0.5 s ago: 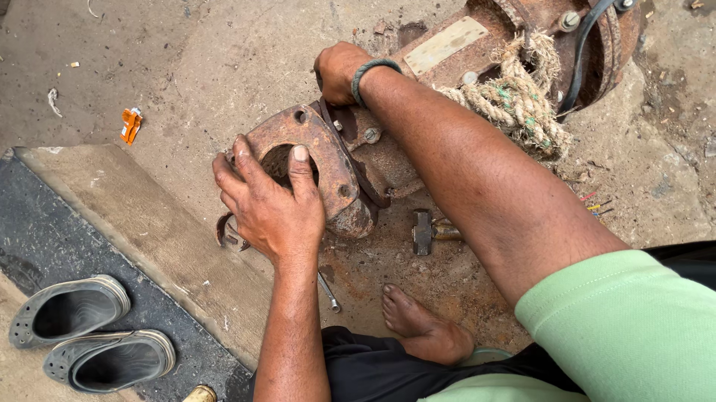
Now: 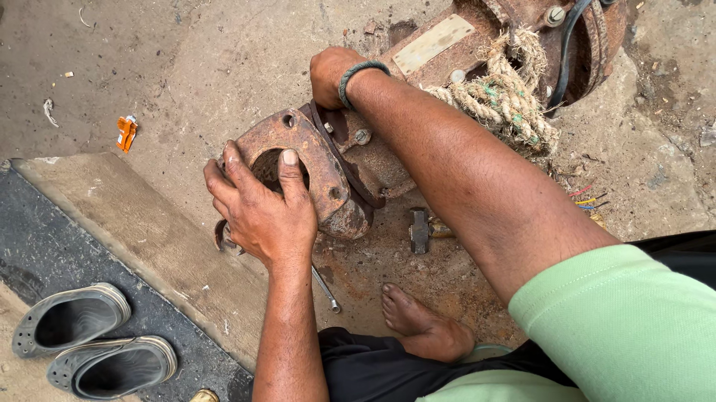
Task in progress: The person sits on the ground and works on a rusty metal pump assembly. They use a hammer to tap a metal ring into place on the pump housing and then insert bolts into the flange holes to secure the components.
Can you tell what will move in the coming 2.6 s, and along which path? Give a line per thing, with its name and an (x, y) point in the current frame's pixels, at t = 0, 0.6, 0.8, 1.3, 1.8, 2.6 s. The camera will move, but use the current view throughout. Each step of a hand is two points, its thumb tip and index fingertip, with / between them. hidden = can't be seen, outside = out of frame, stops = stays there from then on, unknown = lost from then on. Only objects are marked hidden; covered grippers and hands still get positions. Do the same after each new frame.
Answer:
right hand: (333, 105)/(330, 91) (336, 95)/(338, 92) (336, 95)/(337, 91) (337, 97)/(342, 92) (334, 95)/(338, 90) (334, 87)/(336, 82)

